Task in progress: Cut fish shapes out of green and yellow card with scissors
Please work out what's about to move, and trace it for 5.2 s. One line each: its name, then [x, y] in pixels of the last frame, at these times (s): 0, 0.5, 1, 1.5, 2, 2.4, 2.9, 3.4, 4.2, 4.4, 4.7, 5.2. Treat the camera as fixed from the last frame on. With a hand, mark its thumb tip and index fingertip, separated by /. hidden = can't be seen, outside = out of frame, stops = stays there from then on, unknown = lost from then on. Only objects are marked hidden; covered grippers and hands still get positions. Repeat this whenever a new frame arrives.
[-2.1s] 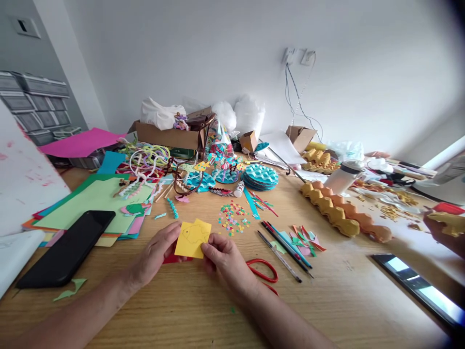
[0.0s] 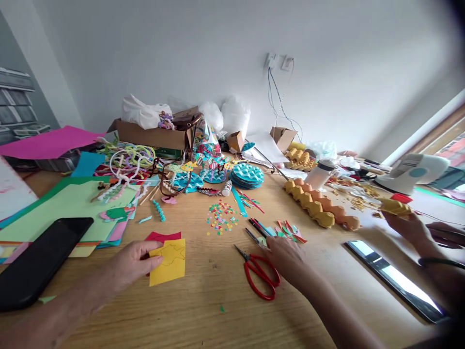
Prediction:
yellow card with fish drawing: [168, 262] [166, 273] [183, 306] stops
clear pen with black ends: [259, 243] [239, 232] [240, 263] [242, 301] [216, 333] [208, 338] [206, 339] [204, 338] [202, 337] [202, 337] [204, 336] [209, 335]
left hand: [169, 257]/[170, 258] [167, 267]/[165, 269] [152, 289]/[166, 284] outside/[184, 327] outside/[185, 320] [158, 344]/[184, 317] [159, 343]/[184, 317] [165, 346]/[184, 314] [172, 345]/[184, 315] [171, 343]/[184, 315] stops
right hand: [270, 245]/[269, 252] [249, 249]/[242, 238] [239, 251]/[229, 246] [220, 288]/[227, 294] [201, 315]/[194, 315] [195, 321]/[186, 322] [196, 320]/[184, 322] [193, 321]/[182, 325] [193, 320]/[183, 321] [193, 322]/[184, 322] [195, 321]/[186, 322] [200, 318]/[191, 319]

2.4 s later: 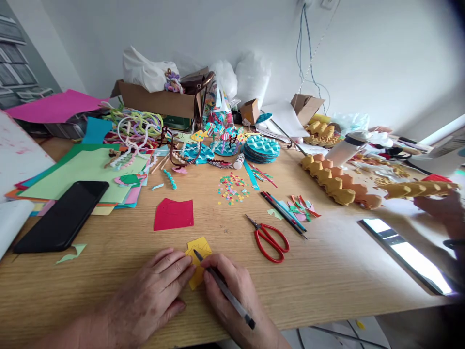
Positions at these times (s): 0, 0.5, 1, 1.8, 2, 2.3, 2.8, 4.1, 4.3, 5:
left hand: [176, 287]/[197, 269] [177, 287]/[198, 269] [182, 289]/[198, 267] [189, 289]/[198, 268] [187, 288]/[198, 268] [187, 288]/[198, 270] [184, 288]/[198, 268] stops

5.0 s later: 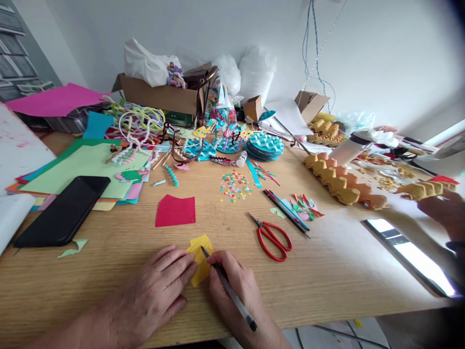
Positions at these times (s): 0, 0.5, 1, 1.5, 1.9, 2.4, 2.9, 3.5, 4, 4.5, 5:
clear pen with black ends: [228, 287] [232, 271] [232, 267] stops
right hand: [216, 270]/[207, 268] [215, 261]/[208, 262] [213, 256]/[208, 257] [214, 258]/[208, 259] [213, 258]/[207, 260] [214, 258]/[207, 260] stops

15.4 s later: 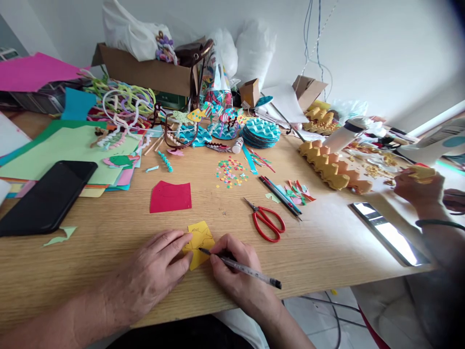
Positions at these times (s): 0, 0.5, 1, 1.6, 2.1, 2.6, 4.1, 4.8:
left hand: [180, 261]/[190, 259] [180, 260]/[190, 259] [180, 261]/[191, 258] [178, 261]/[189, 258] [180, 262]/[191, 259] [179, 261]/[190, 258] [191, 269]/[201, 252] [191, 269]/[201, 253]

